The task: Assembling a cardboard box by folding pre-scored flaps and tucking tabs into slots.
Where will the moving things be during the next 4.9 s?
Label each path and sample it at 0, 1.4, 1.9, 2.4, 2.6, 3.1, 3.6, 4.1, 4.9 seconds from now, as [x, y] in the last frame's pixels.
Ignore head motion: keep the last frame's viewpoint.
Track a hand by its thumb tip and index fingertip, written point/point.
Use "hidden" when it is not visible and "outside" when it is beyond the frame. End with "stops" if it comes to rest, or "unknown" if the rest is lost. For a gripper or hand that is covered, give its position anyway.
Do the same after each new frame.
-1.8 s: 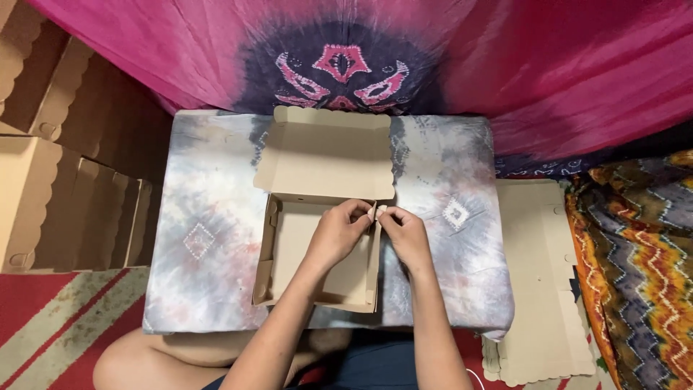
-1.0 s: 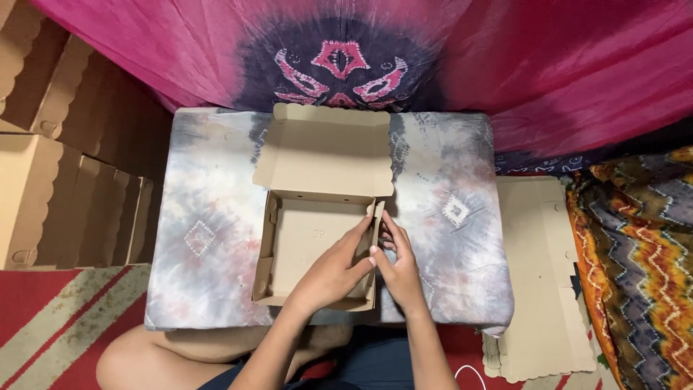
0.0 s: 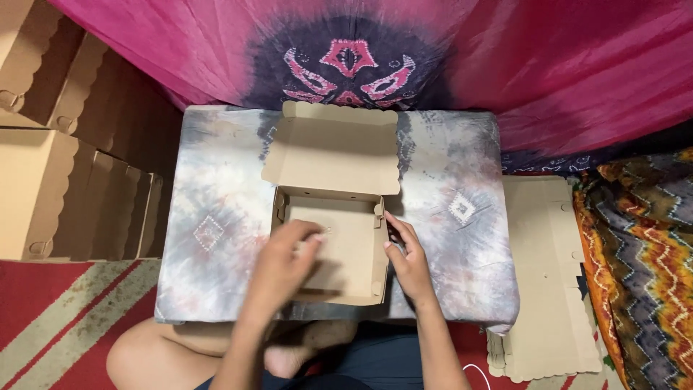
left hand: [321, 240]/[325, 231] [273, 204]/[278, 202] [272, 206]/[277, 203] [277, 206]/[278, 199] [283, 227]/[264, 200] [284, 265]/[266, 282] [280, 279]/[264, 301] [287, 282]/[261, 299] [278, 215]/[275, 199]
right hand: [384, 243]/[385, 212] [385, 205]/[384, 189] [382, 201]/[383, 188] [377, 201]/[381, 188] [383, 221]/[399, 201] [372, 256]/[384, 272] [377, 278]/[392, 301] [374, 279]/[392, 299] [379, 206]/[374, 178]

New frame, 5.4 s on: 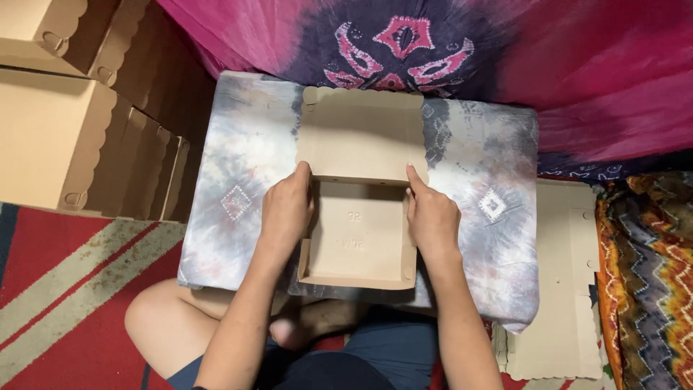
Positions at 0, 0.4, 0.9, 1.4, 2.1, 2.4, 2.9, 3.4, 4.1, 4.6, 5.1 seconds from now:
brown cardboard box with scalloped lid: [361, 183] [359, 183] [360, 182] [358, 182] [361, 171] [361, 168] [358, 169] [357, 168] [355, 171] [366, 179] [367, 191]
left hand: [304, 195]/[305, 187] [305, 197]/[305, 183] [306, 189]/[306, 184] [301, 238]/[294, 256] [303, 256]/[291, 276] [302, 255]/[289, 276] [301, 257]/[291, 279] [304, 255]/[295, 269] [302, 256]/[299, 276] [273, 238]/[266, 250] [269, 236]/[266, 243]
right hand: [413, 194]/[409, 169] [414, 197]/[408, 168] [413, 194]/[408, 168] [411, 242]/[414, 238] [404, 260]/[410, 271] [400, 254]/[410, 271] [396, 258]/[409, 274] [406, 252]/[411, 272] [422, 245]/[426, 250] [441, 235]/[433, 222] [448, 235]/[449, 215]

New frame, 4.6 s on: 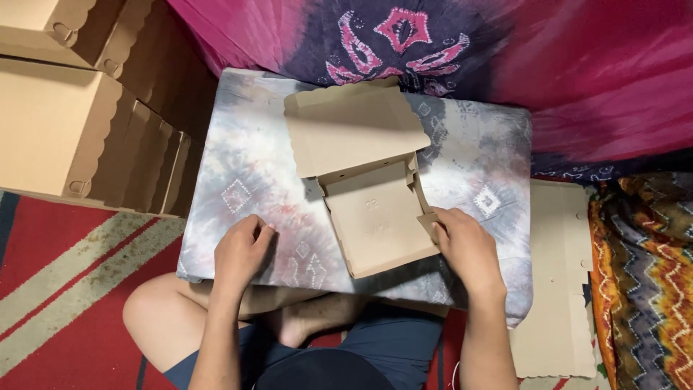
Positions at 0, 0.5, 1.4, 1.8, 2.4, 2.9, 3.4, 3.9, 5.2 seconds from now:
brown cardboard box with scalloped lid: [365, 171] [366, 183] [347, 172] [349, 170] [351, 177] [349, 180] [349, 178] [349, 180] [345, 193]
left hand: [273, 227]/[266, 240] [269, 225]/[266, 233] [303, 263]/[280, 292] [296, 258]/[280, 278] [294, 264]/[273, 275] [301, 264]/[280, 287] [306, 187]/[294, 197] [295, 188]/[291, 197] [281, 218]/[286, 204]
right hand: [437, 226]/[430, 214] [444, 226]/[445, 207] [392, 258]/[405, 258] [394, 258]/[409, 286] [400, 269]/[415, 289] [389, 264]/[403, 275] [396, 189]/[401, 204] [397, 189]/[404, 210] [443, 213]/[450, 193]

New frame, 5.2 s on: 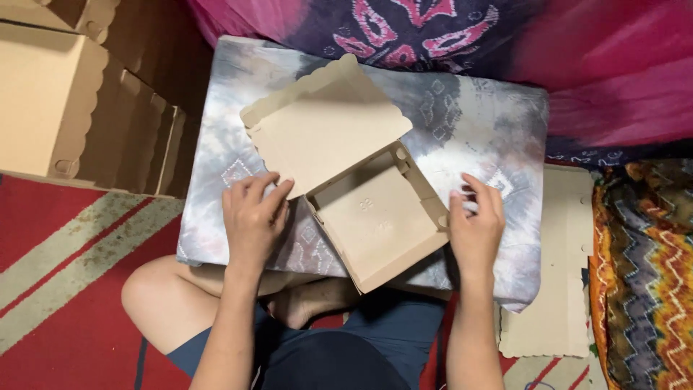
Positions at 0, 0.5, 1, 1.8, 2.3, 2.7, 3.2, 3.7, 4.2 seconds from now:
brown cardboard box with scalloped lid: [353, 174] [346, 169] [352, 159] [376, 161] [394, 171] [392, 171] [393, 170] stops
left hand: [284, 199]/[291, 185] [293, 211]/[292, 195] [318, 224]/[310, 206] [329, 236]/[326, 210] [285, 241]/[285, 219] [289, 230]/[283, 219] [297, 217]/[293, 214] [295, 216]/[290, 204] [298, 229]/[296, 226]
right hand: [456, 196]/[465, 176] [454, 203]/[486, 183] [464, 199]/[471, 168] [366, 239]/[361, 203] [426, 237]/[416, 213] [374, 238]/[365, 222] [349, 234]/[337, 222] [313, 214]/[310, 209] [315, 207]/[307, 204]

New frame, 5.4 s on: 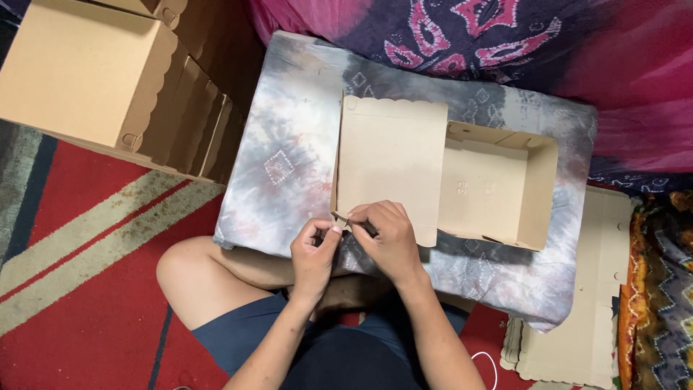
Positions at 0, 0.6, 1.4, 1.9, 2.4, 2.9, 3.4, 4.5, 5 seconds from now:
right hand: [353, 219]/[353, 223] [356, 226]/[352, 228] [350, 228]/[341, 223] [432, 219]/[427, 213] [425, 228]/[424, 217] [422, 223]/[422, 215] [422, 222]/[421, 215] [415, 232]/[419, 232] [416, 232]/[418, 231]

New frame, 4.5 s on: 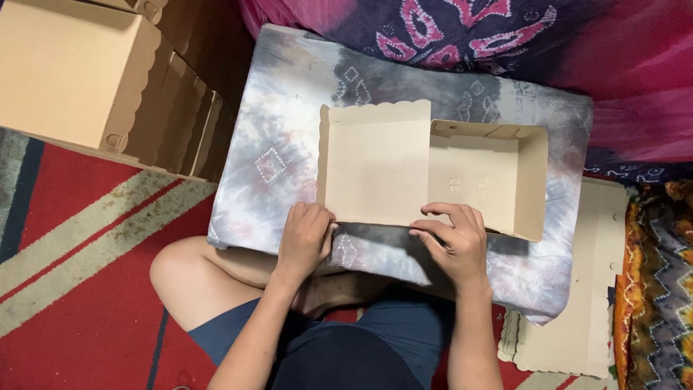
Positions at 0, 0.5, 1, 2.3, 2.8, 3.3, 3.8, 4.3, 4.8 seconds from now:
brown cardboard box with scalloped lid: [428, 170] [425, 171] [419, 170] [409, 164] [383, 164] [385, 160] [384, 155] [368, 166] [361, 166]
left hand: [333, 220]/[332, 224] [333, 221]/[331, 225] [327, 230]/[327, 235] [294, 197]/[291, 186] [289, 195]/[291, 191] [292, 200]/[293, 194] [314, 168]/[313, 148] [307, 204]/[305, 207] [335, 216]/[330, 209]
right hand: [412, 227]/[416, 227] [413, 226]/[415, 226] [448, 228]/[449, 224] [430, 249]/[446, 226] [448, 212]/[449, 180] [475, 203]/[471, 183] [494, 195]/[539, 164] [447, 227]/[468, 184] [457, 226]/[447, 212]

